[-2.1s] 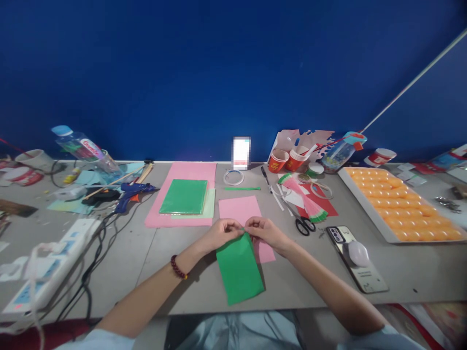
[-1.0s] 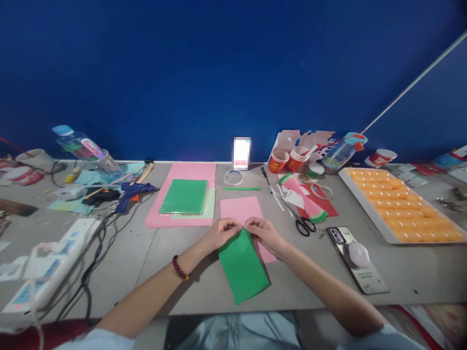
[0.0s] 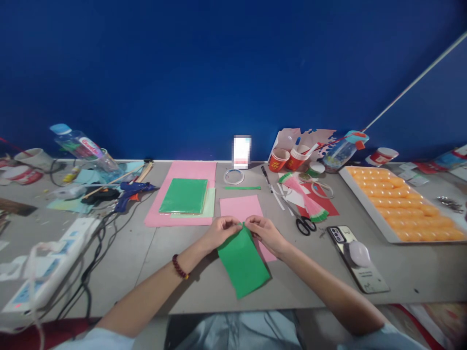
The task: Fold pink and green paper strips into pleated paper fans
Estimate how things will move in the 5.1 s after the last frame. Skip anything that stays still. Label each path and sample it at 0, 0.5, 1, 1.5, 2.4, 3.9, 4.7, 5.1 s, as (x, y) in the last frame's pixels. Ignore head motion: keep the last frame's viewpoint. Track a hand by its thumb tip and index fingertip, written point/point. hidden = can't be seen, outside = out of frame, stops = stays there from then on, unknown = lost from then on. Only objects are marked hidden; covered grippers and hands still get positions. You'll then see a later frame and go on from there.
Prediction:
dark green paper sheet: (244, 262) (246, 263) (246, 264) (246, 258) (245, 255) (243, 252) stops

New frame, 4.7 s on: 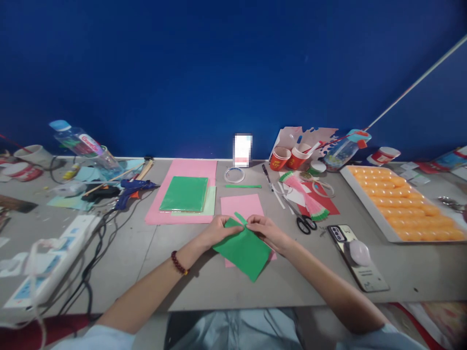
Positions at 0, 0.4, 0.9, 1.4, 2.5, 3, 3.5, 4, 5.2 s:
dark green paper sheet: (244, 249) (244, 248) (245, 247) (246, 249) (236, 218) (235, 216) stops
narrow green paper strip: (240, 218) (240, 217) (242, 217) (243, 215) (253, 203) stops
left hand: (244, 229)/(239, 230) (244, 228)/(238, 230) (243, 227)/(238, 229) (242, 225)/(238, 227) (242, 222)/(241, 214) (241, 221)/(239, 215) (241, 221)/(239, 215) (241, 220)/(239, 216) (238, 217)/(236, 213)
right hand: (247, 226)/(249, 226) (247, 226)/(249, 226) (249, 224)/(250, 228) (249, 222)/(252, 226) (254, 215)/(255, 216) stops

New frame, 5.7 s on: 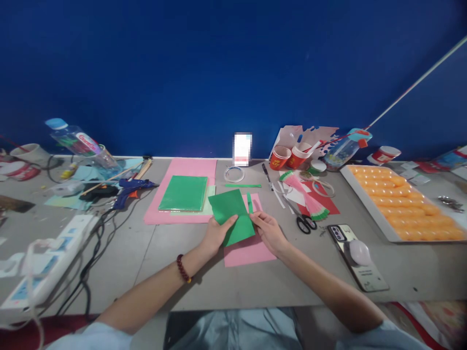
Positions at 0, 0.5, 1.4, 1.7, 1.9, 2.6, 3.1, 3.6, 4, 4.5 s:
dark green paper sheet: (232, 215) (231, 213) (229, 210) (228, 210) (228, 210) (226, 208) (224, 207) (229, 210) (232, 213) (192, 177)
narrow green paper strip: (250, 204) (251, 205) (250, 205) (249, 209) (247, 210) (247, 207) (251, 204) (258, 205) (257, 199) (234, 181)
left hand: (236, 216)/(234, 213) (240, 219)/(236, 212) (239, 218)/(235, 214) (238, 217)/(234, 212) (238, 216)/(234, 212) (235, 215)/(232, 210) (233, 214)/(230, 210) (236, 216)/(232, 212) (228, 213)/(227, 210) (197, 183)/(194, 182)
right hand: (252, 215)/(253, 220) (252, 215)/(254, 219) (253, 216)/(255, 219) (255, 214)/(254, 218) (253, 216)/(253, 222) (253, 216)/(254, 222) (255, 213)/(257, 217) (262, 211)/(264, 214) (264, 204)/(270, 208) (249, 181)/(248, 181)

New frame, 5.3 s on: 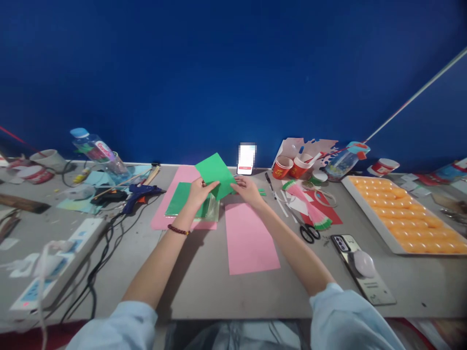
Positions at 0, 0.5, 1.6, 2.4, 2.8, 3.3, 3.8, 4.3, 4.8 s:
dark green paper sheet: (215, 174) (236, 178) (214, 204) (213, 206) (213, 206) (213, 206) (213, 206) (213, 206) (214, 197)
light green paper sheet: (212, 210) (212, 210) (212, 210) (218, 199) (214, 198) (224, 190) (253, 218) (252, 229) (252, 227)
plastic packet of green paper: (184, 199) (187, 203) (186, 208) (185, 209) (184, 209) stops
left hand: (219, 182)/(215, 182) (209, 186)/(208, 186) (207, 180)/(210, 190) (209, 182)/(208, 194) (208, 181)/(207, 193) (204, 181)/(201, 192) (230, 196)/(230, 185) (244, 243)/(250, 244) (218, 211)/(218, 206)
right hand: (232, 184)/(233, 179) (250, 176)/(245, 173) (225, 194)/(220, 188) (216, 198)/(214, 194) (213, 191)/(213, 191) (234, 181)/(224, 180) (266, 200)/(259, 201) (259, 213)/(252, 212) (264, 211)/(256, 206)

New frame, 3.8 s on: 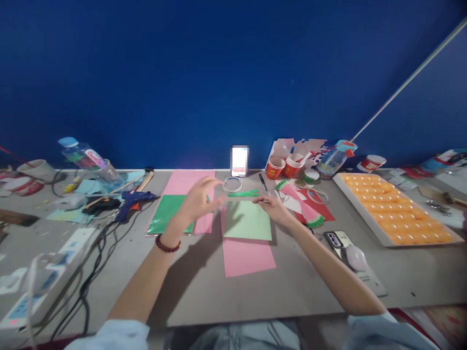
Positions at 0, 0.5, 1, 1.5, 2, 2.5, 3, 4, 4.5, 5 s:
dark green paper sheet: (206, 202) (206, 202) (205, 200) (203, 200) (215, 200) (250, 227) (251, 224) (247, 229) stops
light green paper sheet: (247, 220) (247, 230) stops
left hand: (224, 199)/(224, 188) (240, 245)/(246, 245) (214, 214)/(213, 209) (205, 210)/(208, 200) (218, 217)/(228, 204) (242, 249)/(246, 256) (225, 226)/(232, 215) (224, 246)/(233, 237) (223, 245)/(231, 238) (225, 246)/(229, 241)
right hand: (260, 201)/(254, 202) (254, 214)/(247, 213) (259, 212)/(250, 208) (259, 213)/(253, 208) (257, 210)/(253, 209) (261, 208)/(254, 200) (265, 218)/(261, 201) (262, 220)/(260, 208) (259, 223)/(257, 209) (258, 221)/(255, 209)

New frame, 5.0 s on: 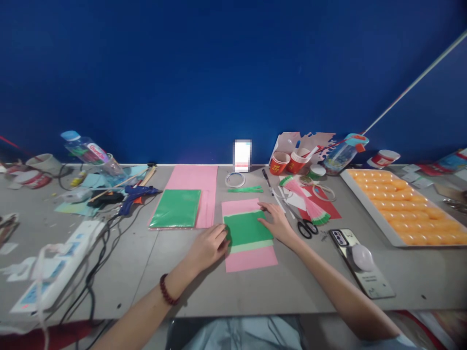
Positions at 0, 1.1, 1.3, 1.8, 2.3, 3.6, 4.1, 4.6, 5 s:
dark green paper sheet: (248, 227) (248, 241) (248, 242) (249, 243) (249, 244) (248, 229) (247, 226) stops
light green paper sheet: (251, 246) (251, 263) (252, 264) (253, 266) (254, 266) (252, 248) (252, 244) stops
left hand: (226, 241)/(230, 237) (228, 232)/(231, 227) (228, 232)/(231, 227) (228, 233)/(231, 227) (227, 232)/(231, 227) (227, 220)/(233, 217) (227, 216)/(235, 214) stops
right hand: (260, 218)/(257, 205) (263, 219)/(261, 208) (262, 220)/(262, 209) (263, 220)/(263, 210) (263, 219)/(263, 210) (259, 210)/(259, 203) stops

